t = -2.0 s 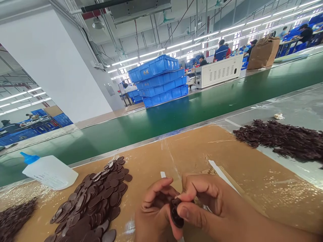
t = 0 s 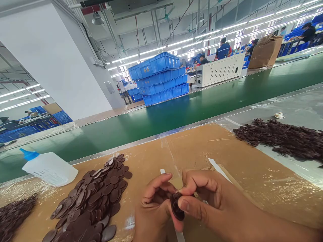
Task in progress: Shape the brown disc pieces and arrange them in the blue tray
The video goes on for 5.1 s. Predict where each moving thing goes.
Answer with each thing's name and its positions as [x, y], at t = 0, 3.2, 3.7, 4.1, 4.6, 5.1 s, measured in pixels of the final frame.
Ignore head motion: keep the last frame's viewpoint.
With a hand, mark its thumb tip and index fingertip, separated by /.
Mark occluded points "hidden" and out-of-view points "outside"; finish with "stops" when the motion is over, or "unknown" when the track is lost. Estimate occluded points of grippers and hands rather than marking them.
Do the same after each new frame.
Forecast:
small brown legged piece: hidden hidden hidden [252, 141] [218, 130] [201, 156]

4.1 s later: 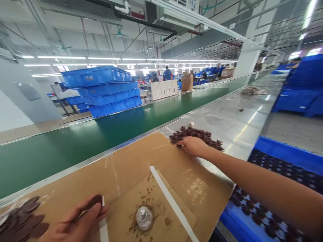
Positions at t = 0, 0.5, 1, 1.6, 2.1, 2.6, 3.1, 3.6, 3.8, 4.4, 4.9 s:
brown oval disc: hidden [99, 205] [93, 210] [97, 210] [100, 211] [102, 210] stops
small brown legged piece: [179, 145] [150, 143] [133, 172] [140, 172] [139, 197] [137, 202] [136, 203] [135, 204] [134, 199] [134, 203] [113, 190]
right hand: [179, 146]/[179, 144] [149, 140]/[146, 141] [138, 173]/[129, 169] [142, 173]/[138, 174] [138, 197]/[142, 202] [139, 205]/[139, 210] [140, 206]/[136, 211] [137, 209]/[137, 211] [135, 204]/[138, 207] [136, 207]/[136, 211] [110, 187]/[114, 191]

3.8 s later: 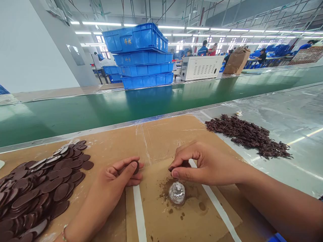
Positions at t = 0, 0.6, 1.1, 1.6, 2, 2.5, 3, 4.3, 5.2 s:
brown oval disc: [135, 167] [135, 168] [140, 167] [138, 171] [139, 172] [139, 173] [140, 176] [138, 187] [139, 187]
small brown legged piece: [172, 170] [170, 174] [156, 154] [142, 162] [142, 165] [141, 170] [143, 174] [141, 184] [142, 183]
left hand: [139, 160]/[139, 157] [139, 161]/[139, 158] [143, 172]/[144, 154] [146, 179]/[143, 156] [144, 178]/[144, 159] [144, 182]/[143, 160] [145, 183]/[144, 163] [147, 181]/[139, 175] [148, 179]/[140, 176]
right hand: [174, 175]/[174, 179] [173, 179]/[171, 182] [156, 150]/[155, 156] [142, 156]/[141, 162] [145, 164]/[138, 169] [146, 168]/[141, 176] [148, 172]/[148, 183] [140, 182]/[151, 196] [139, 182]/[154, 194]

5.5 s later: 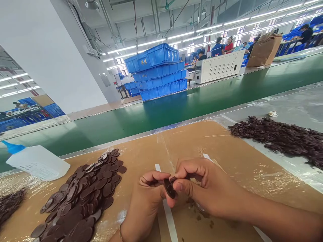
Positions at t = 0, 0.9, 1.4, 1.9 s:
right hand: [171, 181]/[181, 196] [172, 184]/[189, 197] [173, 184]/[187, 196] [173, 184]/[186, 196]

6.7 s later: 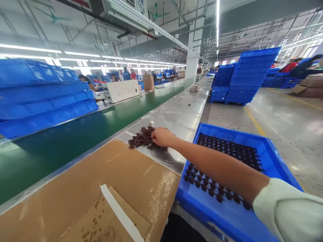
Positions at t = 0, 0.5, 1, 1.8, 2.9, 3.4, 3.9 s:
small brown legged piece: hidden [151, 126] [90, 171] outside outside stops
right hand: [150, 139]/[150, 136] [148, 125]/[148, 128] [88, 167]/[91, 169] outside outside outside outside

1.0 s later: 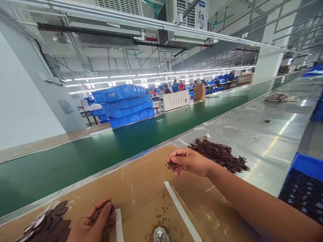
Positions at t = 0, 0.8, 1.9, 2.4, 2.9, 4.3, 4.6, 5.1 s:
brown oval disc: [110, 208] [112, 208] [112, 209] [113, 208] [113, 209] [111, 208] [121, 212] [121, 219]
small brown legged piece: [172, 165] [158, 209] [152, 226] [152, 228] [152, 227] [147, 196] [133, 194] [122, 204]
left hand: [111, 203]/[109, 200] [114, 201]/[114, 200] [116, 201]/[116, 200] [116, 202]/[116, 199] [116, 201]/[116, 199] [117, 202]/[114, 197] [123, 218]/[122, 198] [125, 228]/[121, 203]
right hand: [172, 161]/[170, 163] [159, 211]/[158, 212] [156, 231]/[151, 230] [156, 234]/[152, 233] [156, 229]/[151, 229] [146, 196]/[149, 194] [131, 193]/[135, 192] [122, 203]/[124, 204]

